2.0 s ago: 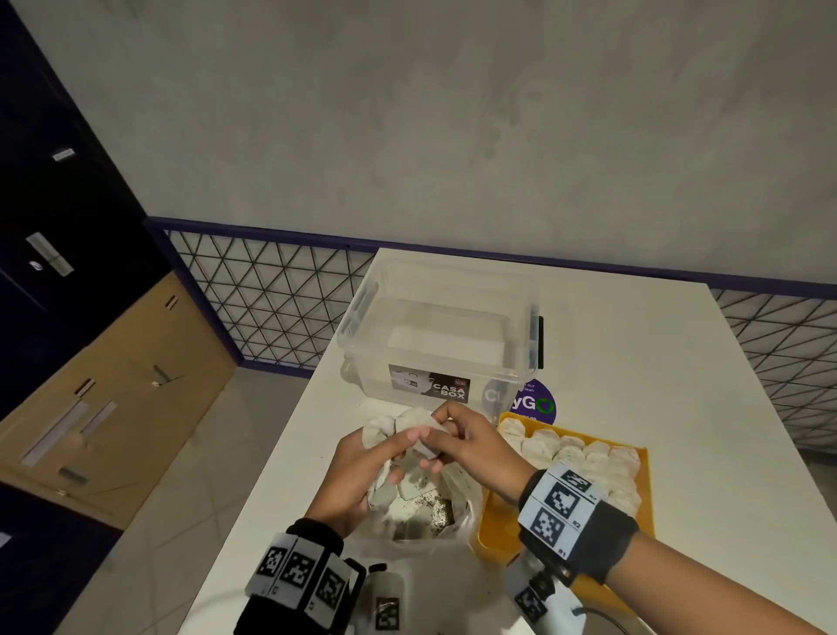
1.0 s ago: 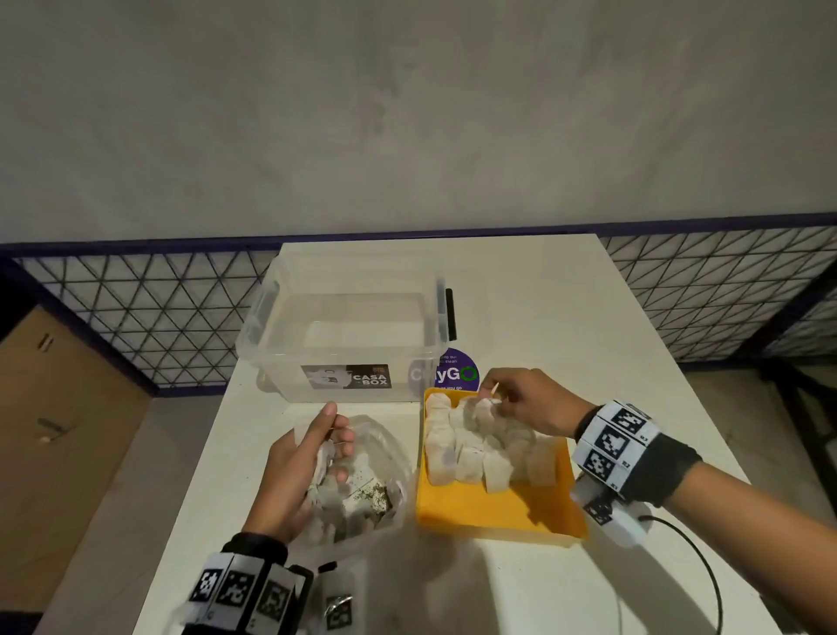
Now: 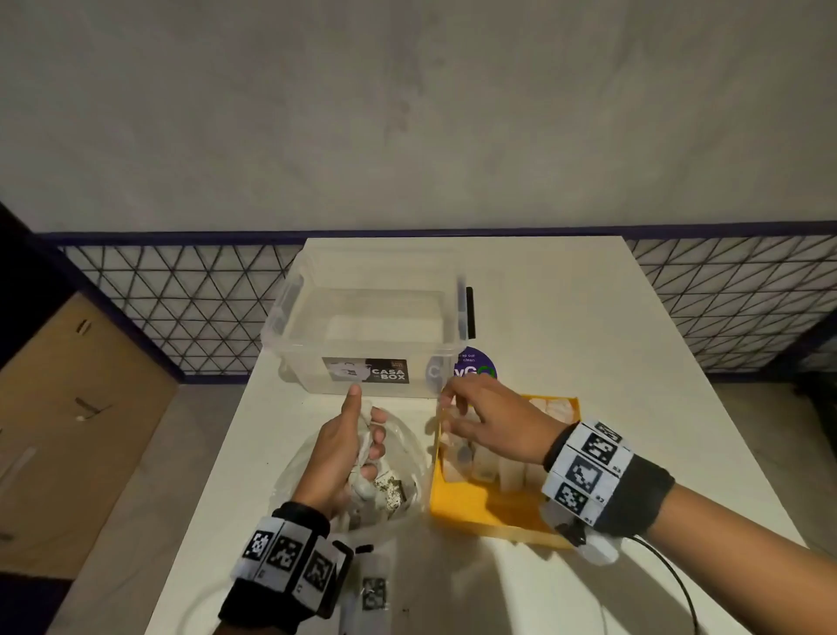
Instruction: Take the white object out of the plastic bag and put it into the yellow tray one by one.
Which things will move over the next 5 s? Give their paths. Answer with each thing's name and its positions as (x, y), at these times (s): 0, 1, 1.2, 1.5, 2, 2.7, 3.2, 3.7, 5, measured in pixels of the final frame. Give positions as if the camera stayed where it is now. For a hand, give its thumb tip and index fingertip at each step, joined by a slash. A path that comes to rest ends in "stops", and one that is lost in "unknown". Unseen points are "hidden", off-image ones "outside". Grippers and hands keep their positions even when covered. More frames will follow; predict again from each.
white pouch: (368, 422) (347, 408) (362, 397) (415, 387) (554, 476) (557, 472) (554, 468) (554, 468) hidden
white pouch: hidden hidden hidden hidden hidden hidden (352, 458) (348, 424) (360, 434)
left hand: (357, 382)/(388, 415) (359, 407)/(373, 410) (352, 403)/(369, 432) (340, 401)/(369, 415) (360, 390)/(387, 410) (361, 389)/(387, 409) (326, 382)/(353, 400) (330, 387)/(363, 394) (340, 401)/(342, 390)
right hand: (441, 421)/(438, 405) (363, 401)/(360, 394) (377, 381)/(373, 374) (425, 375)/(418, 369) (560, 459)/(547, 453) (585, 493)/(570, 462) (334, 489)/(344, 447) (352, 421)/(352, 408) (379, 429)/(370, 405)

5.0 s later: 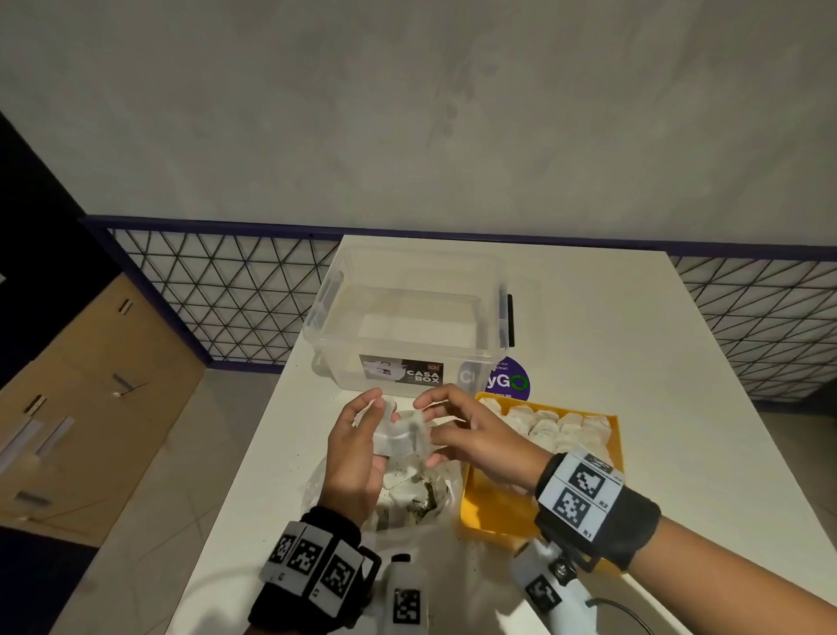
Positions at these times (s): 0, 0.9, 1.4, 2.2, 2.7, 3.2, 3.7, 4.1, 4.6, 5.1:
white pouch: (403, 436) (421, 415) (452, 431) (480, 477) stops
white pouch: hidden hidden hidden hidden (383, 442) (386, 436) (389, 432) (400, 423) (407, 419) (470, 424)
white pouch: hidden hidden hidden hidden hidden hidden hidden (361, 428) (361, 423) (375, 442)
left hand: (380, 400)/(382, 389) (410, 413)/(409, 414) (422, 425)/(425, 425) (397, 422)/(404, 428) (390, 428)/(396, 408) (384, 436)/(392, 411) (399, 434)/(396, 418) (387, 428)/(378, 416) (386, 418)/(383, 410) (380, 439)/(394, 421)
right hand: (420, 432)/(412, 407) (412, 428)/(411, 388) (443, 409)/(439, 405) (480, 454)/(479, 444) (469, 469)/(472, 423) (470, 447)/(476, 408) (395, 422)/(380, 411) (413, 418)/(420, 406) (414, 421)/(419, 413) (467, 418)/(476, 408)

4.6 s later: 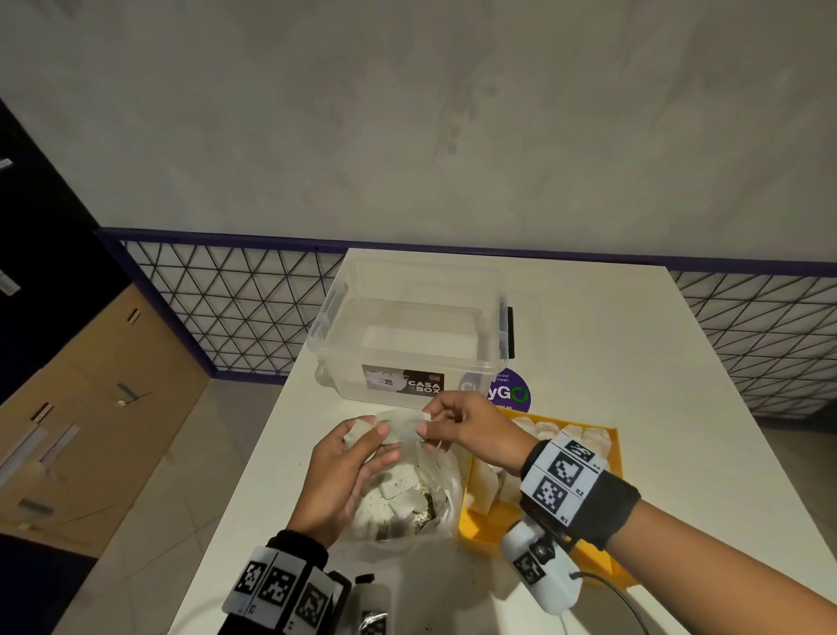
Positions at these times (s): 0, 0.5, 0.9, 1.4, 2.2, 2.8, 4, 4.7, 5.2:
white pouch: (407, 427) (469, 432) (515, 504) (510, 492) (516, 495) (516, 495) hidden hidden hidden
white pouch: (362, 431) (375, 450) (385, 445) (398, 448) (417, 436) (480, 440) hidden hidden hidden
bunch of white pouches: (398, 500) (398, 500) (398, 500) (398, 500) (398, 500) (398, 500) (398, 500) (401, 475) (403, 477)
clear plastic bag: (402, 491) (402, 491) (402, 491) (402, 491) (402, 491) (402, 491) (386, 487) (369, 468) (382, 466)
left hand: (387, 426)/(384, 419) (381, 448)/(395, 430) (393, 437)/(403, 420) (399, 444)/(408, 434) (407, 430)/(398, 401) (472, 437)/(461, 407) (399, 479)/(406, 470) (410, 493)/(393, 436) (408, 486)/(401, 466)
right hand: (415, 430)/(419, 422) (466, 427)/(475, 417) (517, 485)/(510, 480) (506, 455)/(499, 432) (437, 434)/(429, 398) (489, 424)/(476, 415) (438, 474)/(429, 447) (439, 485)/(399, 412) (446, 479)/(410, 407)

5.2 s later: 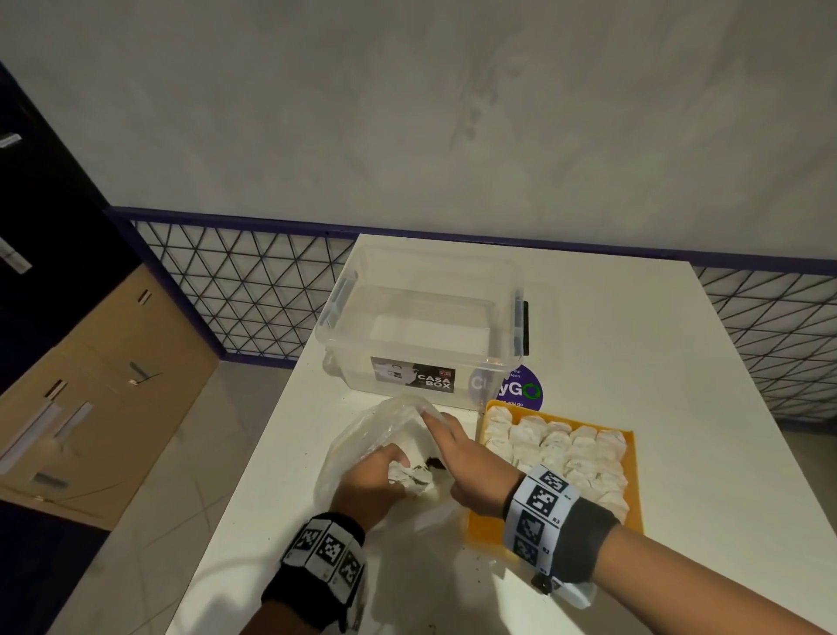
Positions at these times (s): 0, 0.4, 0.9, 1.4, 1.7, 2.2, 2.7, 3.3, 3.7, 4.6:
bunch of white pouches: (411, 474) (398, 478) (393, 473) (393, 478) (397, 481) (387, 474) (369, 474) (277, 477) (337, 468) (352, 451)
clear plastic bag: (390, 463) (379, 474) (376, 471) (375, 473) (373, 481) (365, 475) (356, 470) (359, 483) (394, 478) (394, 478)
left hand: (415, 483)/(408, 461) (405, 503)/(380, 470) (391, 478)/(390, 464) (390, 486)/(384, 454) (427, 507)/(382, 458) (398, 498)/(384, 446) (386, 452)/(383, 458) (313, 478)/(322, 455) (357, 451)/(361, 449) (366, 436)/(381, 428)
right hand: (455, 478)/(420, 403) (455, 483)/(408, 420) (442, 488)/(410, 412) (437, 505)/(411, 412) (424, 504)/(406, 420) (417, 497)/(396, 412) (426, 489)/(392, 411) (414, 497)/(393, 418) (427, 444)/(401, 427) (398, 422)/(405, 399)

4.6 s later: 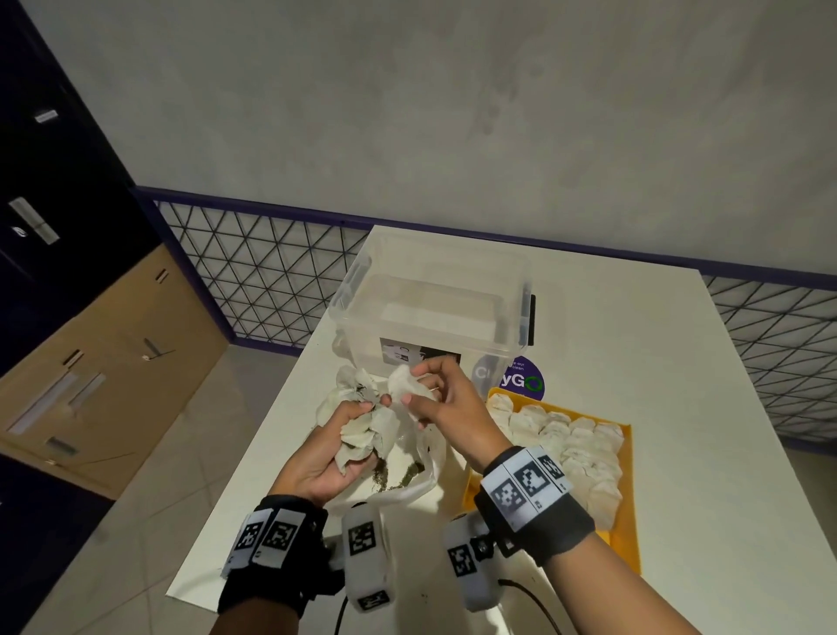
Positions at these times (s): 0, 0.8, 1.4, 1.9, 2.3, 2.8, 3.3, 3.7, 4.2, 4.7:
white pouch: (407, 388) (389, 395) (535, 434) (576, 510) stops
white pouch: hidden hidden hidden hidden hidden (401, 401) (436, 393) (423, 396) (583, 443) (601, 518)
bunch of white pouches: (360, 418) (343, 413) (356, 401) (375, 411) (379, 403) (372, 395) (368, 389) (369, 387) (394, 384) (412, 389)
left hand: (373, 406)/(388, 400) (357, 399)/(371, 397) (375, 386)/(380, 376) (397, 399)/(400, 391) (400, 392)/(409, 391) (394, 383)/(404, 383) (392, 376)/(400, 375) (392, 374)/(400, 372) (418, 373)/(429, 372) (438, 379)/(449, 378)
right hand: (404, 395)/(412, 374) (385, 394)/(385, 385) (536, 417)/(533, 408) (578, 479)/(569, 479) (558, 449)/(551, 430) (400, 402)/(399, 386) (442, 376)/(420, 366) (419, 389)/(416, 381) (595, 428)/(584, 421) (608, 495)/(607, 484)

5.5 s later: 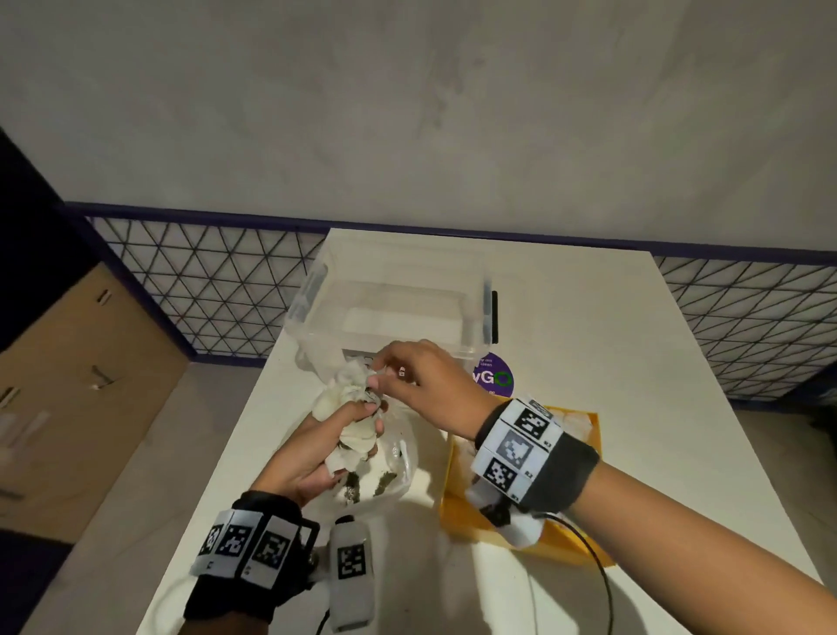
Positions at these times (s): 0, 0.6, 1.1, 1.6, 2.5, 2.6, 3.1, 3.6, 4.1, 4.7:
white pouch: (366, 381) (382, 380) (372, 412) (479, 453) (459, 487) stops
white pouch: hidden hidden hidden hidden hidden hidden (349, 389) (351, 399) (446, 392) (500, 478)
bunch of white pouches: (349, 416) (324, 422) (296, 419) (326, 420) (334, 428) (338, 429) (330, 441) (328, 448) (341, 450) (343, 448)
left hand: (378, 403)/(382, 397) (348, 394)/(361, 397) (323, 397)/(331, 396) (352, 397)/(360, 392) (361, 410)/(376, 417) (364, 412)/(379, 418) (361, 420)/(373, 427) (357, 418)/(364, 420) (375, 419)/(379, 422) (371, 420)/(376, 419)
right hand: (367, 379)/(368, 366) (373, 360)/(392, 361) (378, 410)/(368, 391) (489, 434)/(471, 429) (442, 395)/(433, 395) (402, 379)/(390, 369) (358, 381)/(352, 377) (364, 403)/(319, 361) (445, 388)/(443, 391) (496, 463)/(492, 464)

